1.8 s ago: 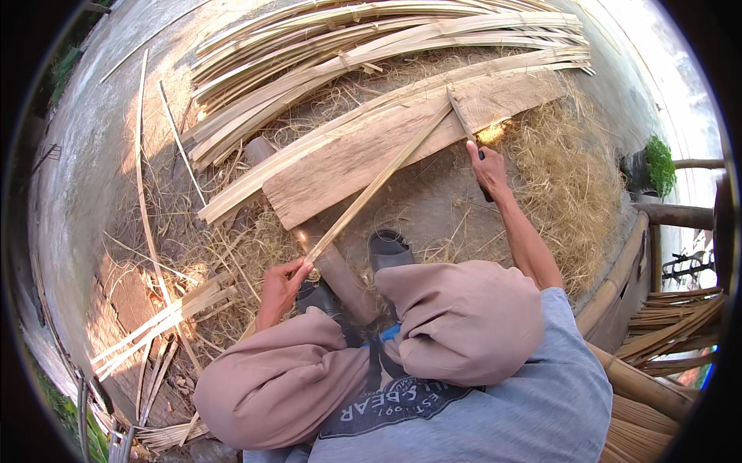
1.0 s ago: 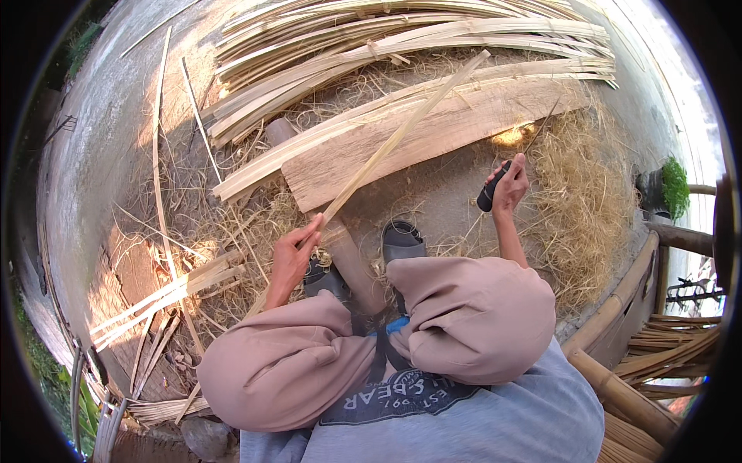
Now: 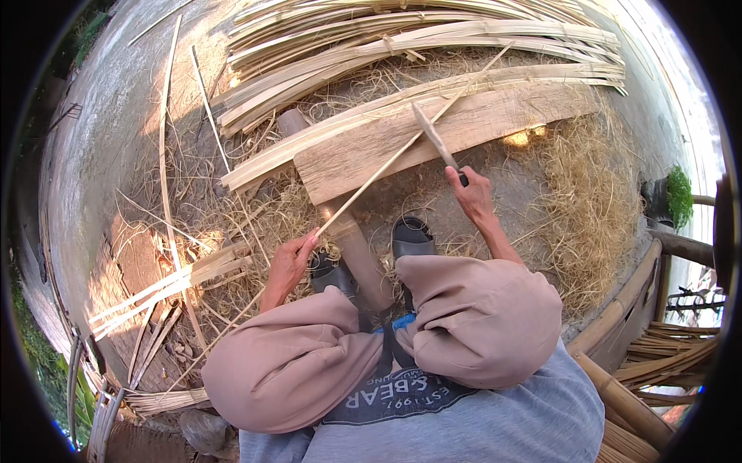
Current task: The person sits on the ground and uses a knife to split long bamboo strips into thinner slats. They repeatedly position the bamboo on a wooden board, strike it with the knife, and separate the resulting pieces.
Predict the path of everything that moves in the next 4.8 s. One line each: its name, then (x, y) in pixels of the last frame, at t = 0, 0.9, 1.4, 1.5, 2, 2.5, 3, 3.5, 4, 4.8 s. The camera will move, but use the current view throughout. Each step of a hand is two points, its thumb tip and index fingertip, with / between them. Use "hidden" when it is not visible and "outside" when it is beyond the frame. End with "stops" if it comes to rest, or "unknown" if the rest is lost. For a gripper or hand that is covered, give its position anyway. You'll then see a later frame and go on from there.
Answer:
black-handled knife: (442, 148) (390, 199) (407, 189) (408, 188) (527, 143) stops
long bamboo strip: (342, 211) (350, 208) (352, 204) (350, 205) (317, 230) (179, 308) (181, 306) (200, 285) (194, 293) (206, 287)
left hand: (318, 238)/(318, 229) (322, 242)/(318, 233) (311, 245)/(311, 236) (300, 254)/(299, 245) (213, 316)/(211, 305) (175, 321)/(180, 323) (252, 263)/(253, 255) (255, 261)/(254, 253) (274, 263)/(273, 255) (254, 269)/(247, 259)
right hand: (449, 173)/(460, 187) (416, 210)/(436, 215) (437, 199)/(456, 209) (441, 197)/(459, 206) (487, 122)/(501, 115) (360, 217)/(384, 211) (320, 230)/(336, 230) (330, 190)/(332, 186) (304, 246)/(309, 242) (320, 187)/(317, 184)

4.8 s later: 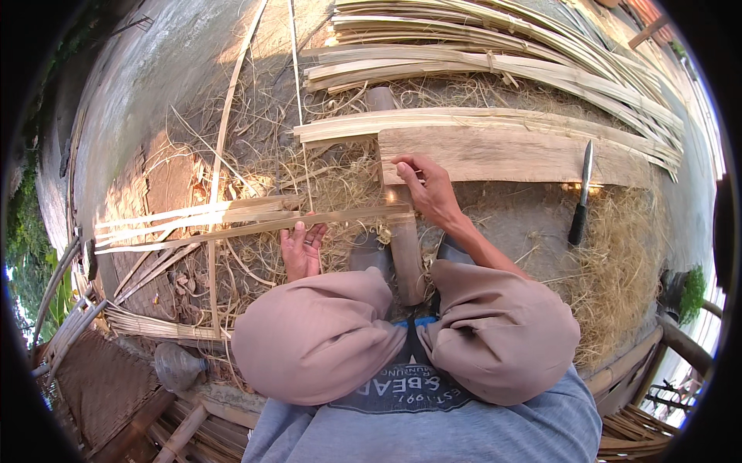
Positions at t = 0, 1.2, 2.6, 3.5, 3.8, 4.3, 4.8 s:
black-handled knife: (583, 194) (572, 238) (563, 258) (558, 179) (470, 190) (525, 184) (565, 211)
long bamboo strip: (253, 228) (231, 233) stops
long bamboo strip: hidden (513, 123) (516, 122) (495, 165) (485, 167) (481, 174) (469, 170)
left hand: (296, 226)/(290, 214) (351, 123)/(340, 116) (348, 116)/(339, 102) (369, 195)/(356, 210) (396, 190)/(376, 209) (346, 205)/(332, 224) (375, 198)/(372, 178)
right hand: (399, 168)/(395, 164) (560, 242)/(552, 251) (565, 257)/(551, 255) (551, 198)/(553, 213) (484, 210)/(492, 223) (530, 212)/(536, 226) (557, 210)/(549, 228)

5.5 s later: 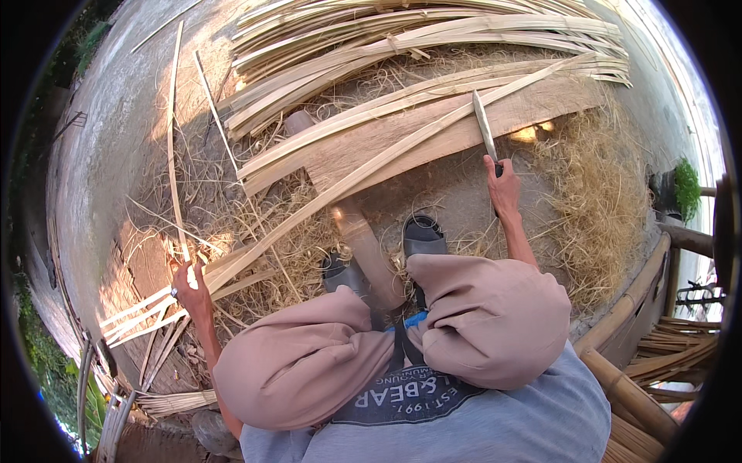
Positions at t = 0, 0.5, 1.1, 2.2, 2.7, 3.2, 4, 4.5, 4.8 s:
black-handled knife: (489, 145) (485, 143) (463, 152) (461, 140) (482, 132) (481, 139) (533, 132) (476, 143) (505, 145)
long bamboo strip: (373, 166) (370, 184) (401, 171) (400, 170) (368, 190) (371, 186) (335, 192) (354, 190) (352, 193)
left hand: (199, 267)/(192, 262) (304, 236)/(296, 237) (295, 258)/(286, 268) (311, 237)/(305, 256) (256, 281)/(250, 299) (298, 240)/(286, 265) (262, 265)/(264, 274) (318, 226)/(311, 210) (285, 247)/(278, 236)
right hand: (493, 156)/(498, 174) (480, 146)/(485, 171) (460, 179)/(477, 192) (468, 160)/(481, 178) (499, 146)/(511, 167) (490, 156)/(503, 174) (535, 136)/(529, 155) (476, 155)/(485, 179) (491, 156)/(500, 179)

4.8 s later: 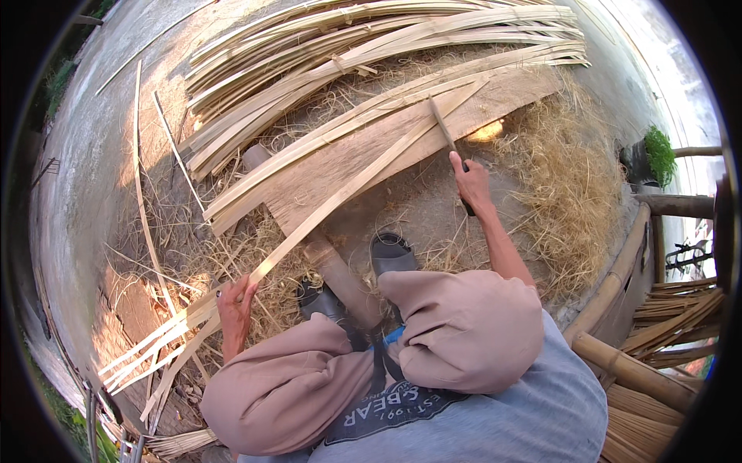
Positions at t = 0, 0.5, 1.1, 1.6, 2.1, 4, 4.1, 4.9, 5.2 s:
black-handled knife: (452, 148) (432, 148) (422, 153) (394, 160) (447, 119) (453, 208) (454, 207) (454, 211) (479, 192)
long bamboo strip: (310, 225) (289, 244) (291, 230) (290, 239) (249, 281) hidden hidden hidden hidden
left hand: (255, 287)/(248, 277) (217, 322)/(210, 311) (284, 265)/(270, 240) (281, 255)/(281, 241) (255, 288)/(251, 269) (247, 204)/(240, 195) (248, 203)/(241, 196) (237, 186)/(225, 182) (252, 208)/(240, 201)
right hand: (439, 163)/(454, 182) (455, 154)/(471, 170) (423, 165)/(438, 183) (410, 181)/(429, 185) (438, 135)/(452, 133) (452, 200)/(442, 218) (456, 202)/(445, 218) (456, 207)/(444, 224) (478, 195)/(459, 210)

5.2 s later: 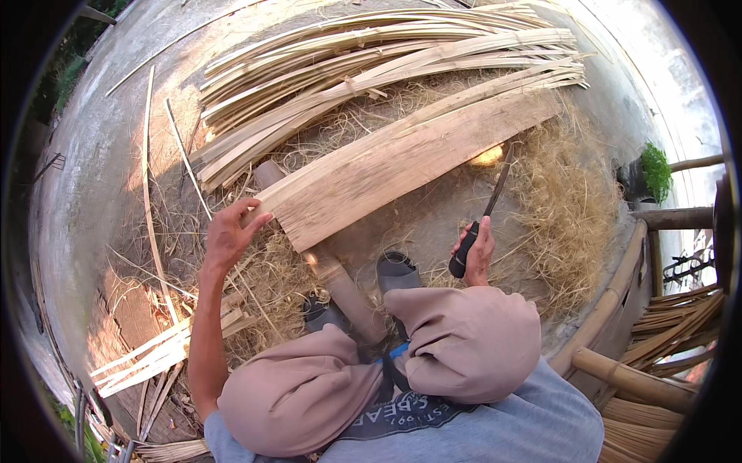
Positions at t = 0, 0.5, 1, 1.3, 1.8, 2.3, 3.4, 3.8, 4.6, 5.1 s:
black-handled knife: (487, 214) (389, 205) (473, 173) (484, 167) (485, 157) (442, 169) (409, 197) (514, 180) (401, 202) (385, 234)
long bamboo strip: (400, 125) (427, 159) (409, 180) (399, 188) (398, 188) (409, 186) (401, 196) (418, 196) (401, 194) (405, 184)
left hand: (267, 217)/(255, 210) (315, 253)/(303, 277) (267, 299)/(261, 320) (237, 327)/(234, 346) (237, 327)/(232, 349) (269, 293)/(259, 320) (257, 310)/(244, 331) (252, 314)/(239, 334) (264, 302)/(253, 317) (284, 300)/(273, 312)
right hand: (486, 217)/(467, 231) (404, 223)/(423, 232) (468, 183)/(478, 202) (483, 173)/(489, 194) (485, 161)/(491, 182) (443, 189)/(453, 205) (428, 218)/(444, 219) (504, 185)/(508, 200) (412, 222)/(428, 229) (421, 234)/(440, 231)

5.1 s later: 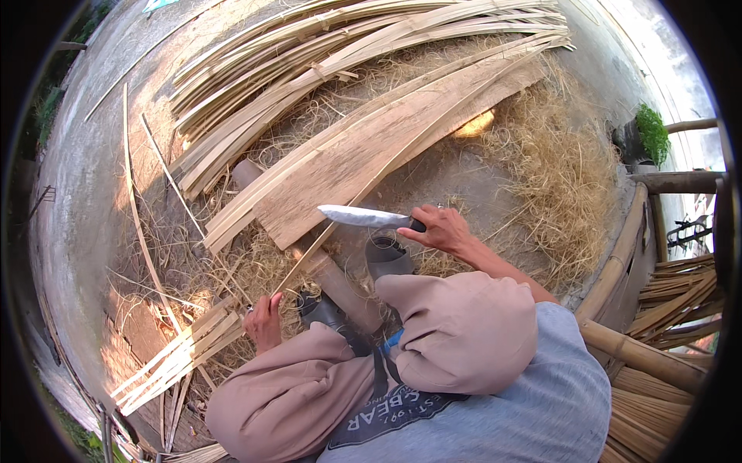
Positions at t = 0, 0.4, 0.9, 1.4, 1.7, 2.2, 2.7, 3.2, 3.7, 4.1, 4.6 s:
black-handled knife: (373, 219) (431, 148) (514, 124) (470, 132) (516, 126) (439, 151) (380, 197) (360, 229) (406, 180) (416, 166) (349, 238)
long bamboo strip: (391, 164) (392, 162) (393, 166) (393, 159) (383, 164) (405, 154) (410, 145) (413, 141) (416, 144) (409, 143) (408, 143)
left hand: (279, 296)/(269, 309) (258, 318)/(250, 329) (243, 331)/(241, 342) (272, 295)/(270, 312) (245, 314)/(245, 333) (290, 267)/(288, 290) (308, 254)/(305, 279) (316, 251)/(305, 263) (320, 253)/(310, 262) (300, 271)/(291, 280) (297, 249)/(292, 271)
right hand: (410, 216)/(431, 211) (441, 170)/(459, 186) (507, 124)/(508, 147) (462, 150)/(475, 170) (512, 127)/(510, 150) (441, 161)/(452, 182) (411, 197)/(431, 205) (391, 230)/(413, 230) (424, 199)/(445, 209) (433, 187)/(453, 189) (376, 252)/(396, 246)

